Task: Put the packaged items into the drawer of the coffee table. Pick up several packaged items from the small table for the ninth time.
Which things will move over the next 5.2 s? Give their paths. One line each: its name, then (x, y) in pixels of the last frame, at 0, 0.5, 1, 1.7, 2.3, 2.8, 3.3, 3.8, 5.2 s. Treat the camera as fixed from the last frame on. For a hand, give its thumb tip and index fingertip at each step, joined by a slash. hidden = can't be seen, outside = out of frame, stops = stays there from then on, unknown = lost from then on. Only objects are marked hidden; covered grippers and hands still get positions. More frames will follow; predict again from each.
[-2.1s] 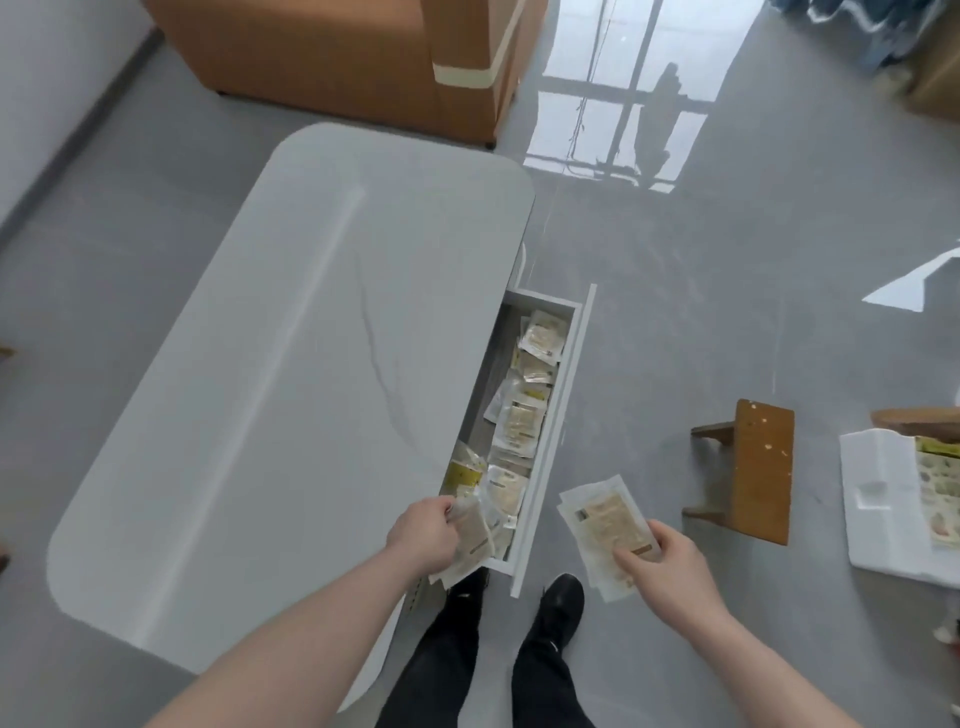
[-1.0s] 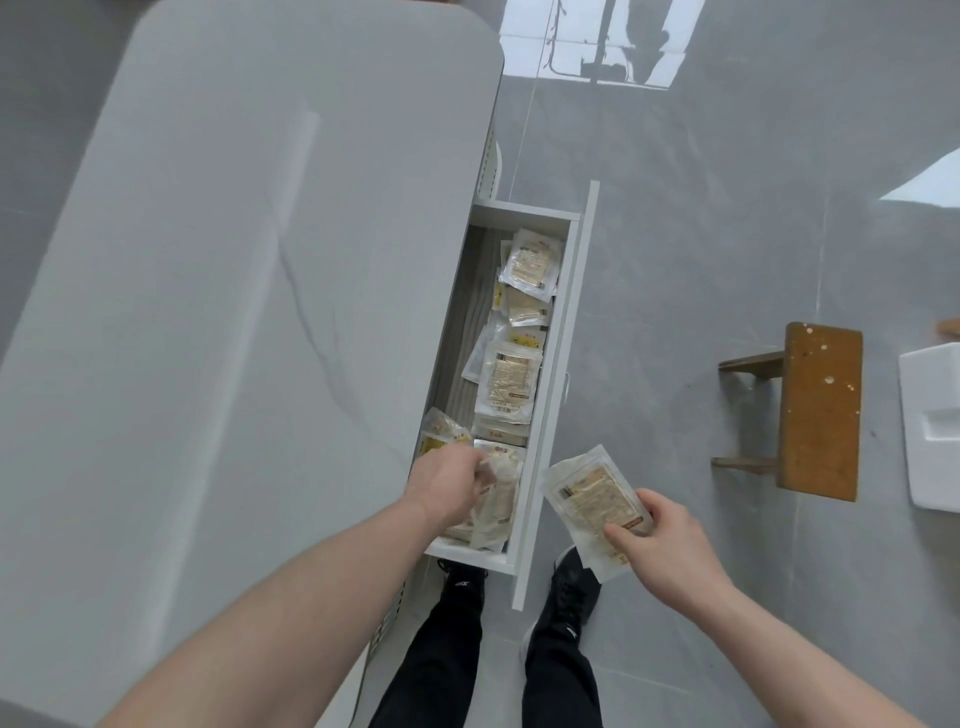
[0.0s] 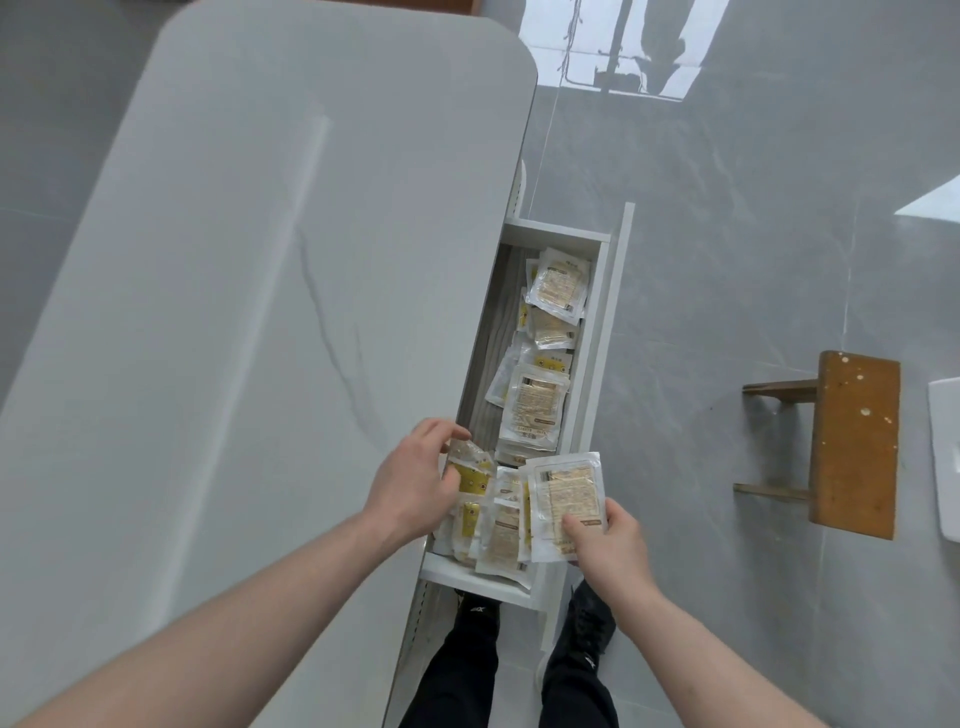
stack of white-edged beige snack packets: (566, 503) (546, 536) (546, 539) (516, 533) (504, 526) (504, 526) (504, 526) hidden hidden
left hand: (448, 465)/(469, 437) (424, 482)/(446, 458) (426, 484)/(446, 463) (412, 499)/(439, 484) outside/(326, 654) outside unknown
right hand: (568, 516)/(566, 501) (552, 546)/(534, 555) (556, 552)/(536, 557) (532, 549)/(530, 525) outside/(559, 624) outside unknown

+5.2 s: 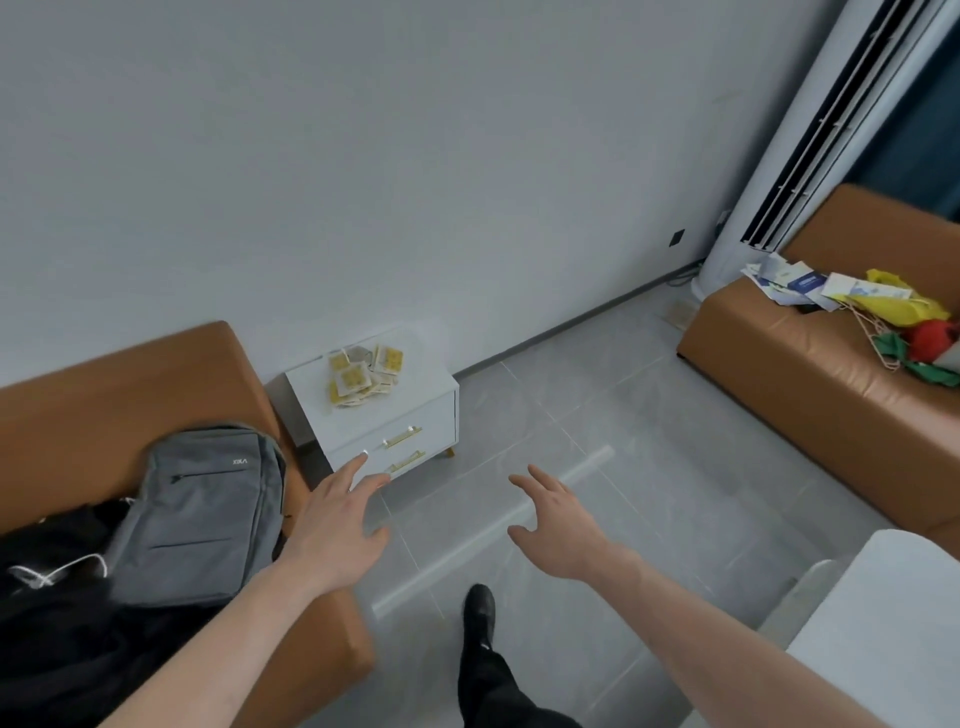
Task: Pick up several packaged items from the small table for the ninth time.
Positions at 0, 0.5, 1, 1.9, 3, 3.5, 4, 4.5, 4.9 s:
loose bunch of beige and yellow snack packets: (353, 380) (353, 380) (353, 380) (354, 377) (319, 367) stops
fan of yellow snack packets: (389, 360) (389, 360) (389, 360) (389, 356) (383, 374) (381, 369) (380, 384) (382, 388) (377, 377)
left hand: (387, 524)/(386, 470) (349, 401)/(339, 373) (325, 354)/(325, 336) (353, 397)/(349, 364) (309, 371)/(314, 363) (313, 371)/(316, 367) (310, 370)/(316, 362) stops
right hand: (512, 524)/(514, 472) (447, 372)/(447, 343) (400, 330)/(409, 317) (380, 359)/(405, 355) (382, 377)/(383, 378) (380, 371)/(379, 371) (382, 384)/(384, 382) (384, 390)/(387, 388) (383, 376)/(381, 374)

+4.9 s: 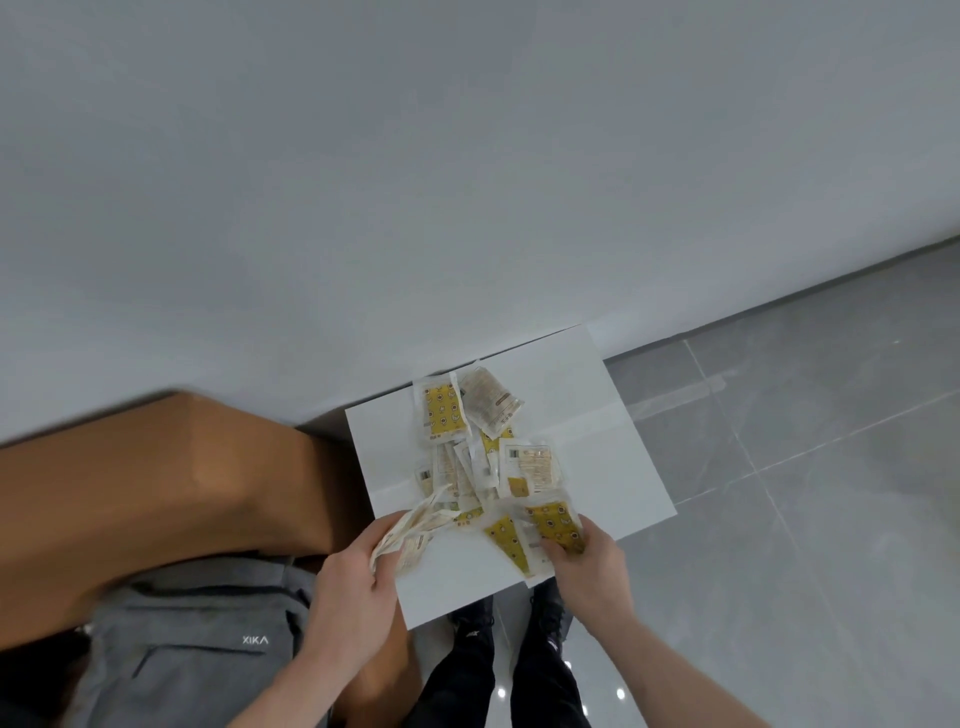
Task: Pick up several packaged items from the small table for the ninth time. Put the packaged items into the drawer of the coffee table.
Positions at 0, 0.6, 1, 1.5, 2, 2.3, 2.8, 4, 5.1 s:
loose bunch of beige and yellow snack packets: (417, 527) (520, 676) outside hidden hidden hidden hidden hidden hidden
fan of yellow snack packets: (535, 533) outside hidden hidden hidden hidden hidden hidden hidden
left hand: (394, 542)/(415, 515) (485, 643)/(496, 633) outside outside unknown
right hand: (549, 540)/(547, 537) outside outside unknown

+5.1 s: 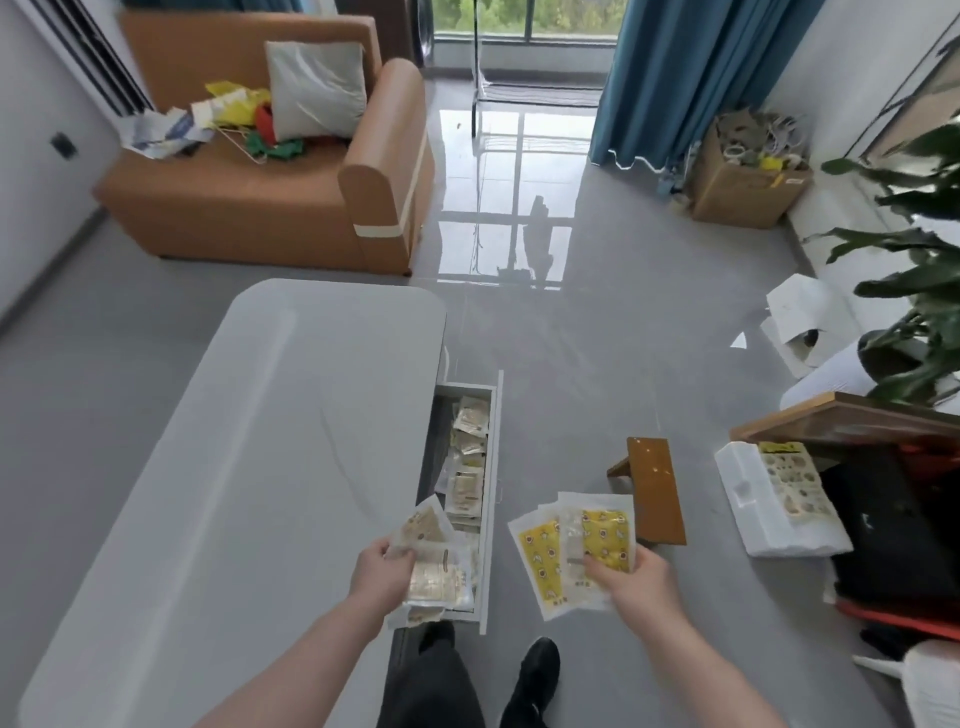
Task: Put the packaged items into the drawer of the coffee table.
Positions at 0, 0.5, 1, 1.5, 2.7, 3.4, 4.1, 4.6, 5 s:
loose bunch of beige and yellow snack packets: (435, 563) (453, 517) (459, 498) (457, 510) hidden (457, 520) stops
fan of yellow snack packets: (578, 549) (533, 500) (525, 510) (516, 507) (496, 497) (503, 489) (484, 421) (479, 455) (467, 478)
yellow snack packet: hidden hidden hidden hidden (463, 513) (452, 480) (434, 476) stops
left hand: (407, 555)/(409, 549) (440, 492)/(442, 490) (445, 474)/(441, 469) (441, 491)/(452, 483) (451, 482)/(453, 479) (445, 472)/(445, 460) (404, 479)/(393, 431) (402, 481)/(393, 431) (402, 501)/(402, 475)
right hand: (579, 562)/(587, 552) (531, 495)/(533, 490) (524, 503)/(525, 500) (515, 500)/(517, 495) (489, 496)/(486, 493) (493, 488)/(491, 484) (475, 424)/(475, 421) (475, 452)/(474, 452) (473, 497)/(479, 472)

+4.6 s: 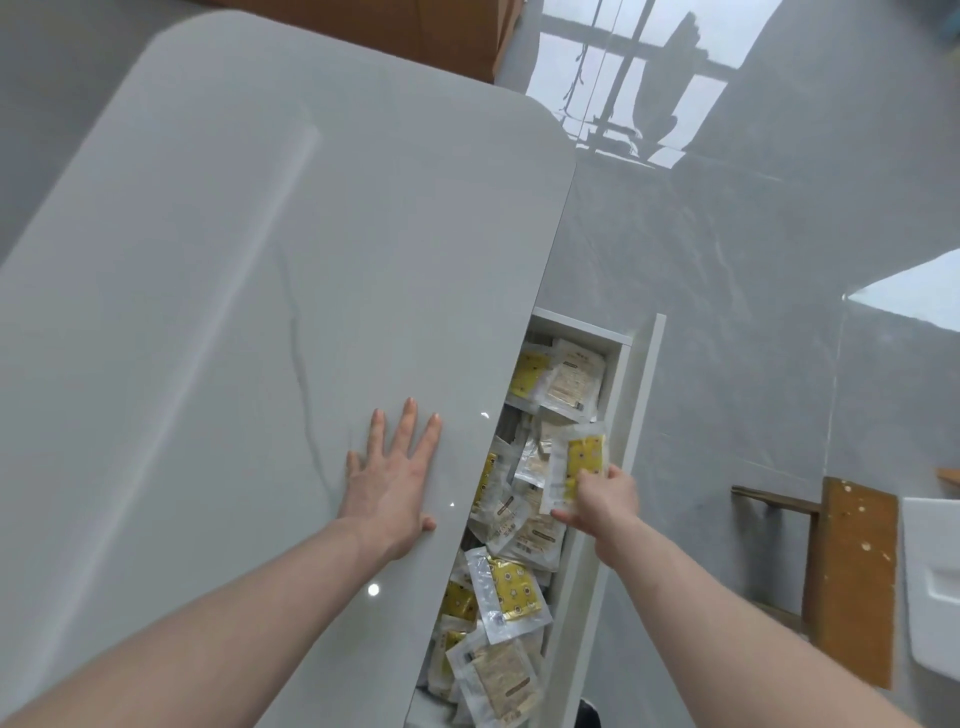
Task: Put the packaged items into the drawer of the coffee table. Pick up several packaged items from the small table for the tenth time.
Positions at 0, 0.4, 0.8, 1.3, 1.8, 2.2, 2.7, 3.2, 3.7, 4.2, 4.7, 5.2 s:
fan of yellow snack packets: (579, 467) (548, 508) stops
left hand: (433, 513)/(430, 409) (429, 592)/(437, 517) outside unknown
right hand: (584, 478)/(579, 472) (595, 643)/(607, 564) outside unknown

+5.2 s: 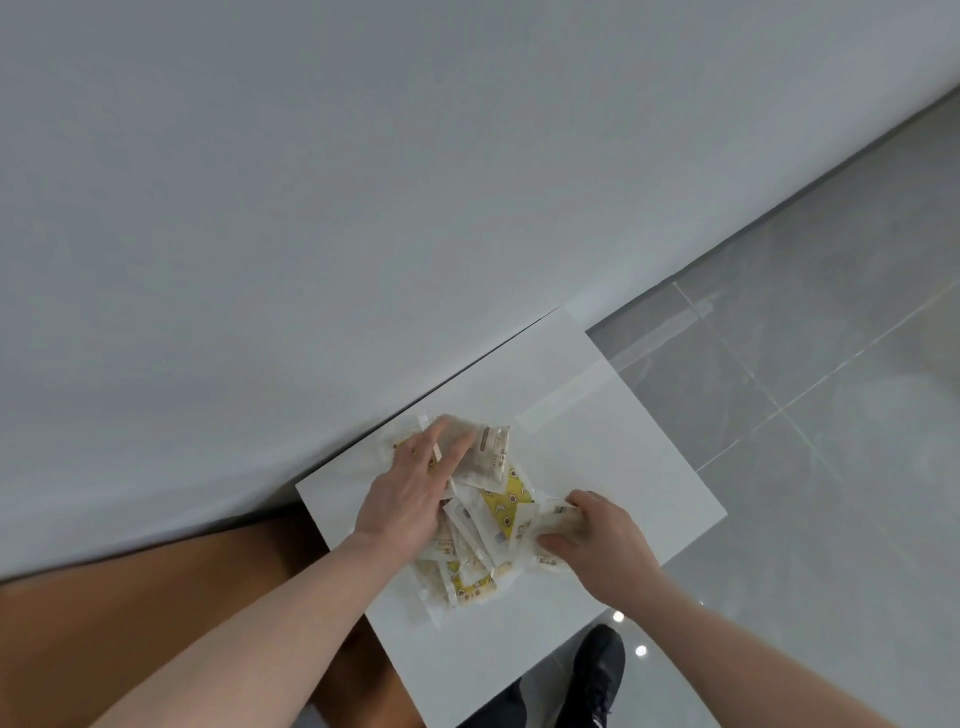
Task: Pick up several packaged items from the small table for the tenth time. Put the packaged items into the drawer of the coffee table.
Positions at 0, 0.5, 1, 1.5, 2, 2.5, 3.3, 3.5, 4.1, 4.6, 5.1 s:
bunch of snack packets with a yellow front: (435, 446) (448, 456) (454, 497) outside hidden hidden hidden hidden hidden hidden hidden
bunch of white and beige snack packets: (552, 533) (504, 519) (576, 564) outside hidden hidden hidden hidden hidden hidden hidden
left hand: (420, 496)/(467, 426) (435, 509)/(467, 459) (417, 506)/(449, 479) outside unknown
right hand: (542, 537)/(560, 528) (495, 535)/(522, 516) (571, 578)/(583, 565) outside unknown

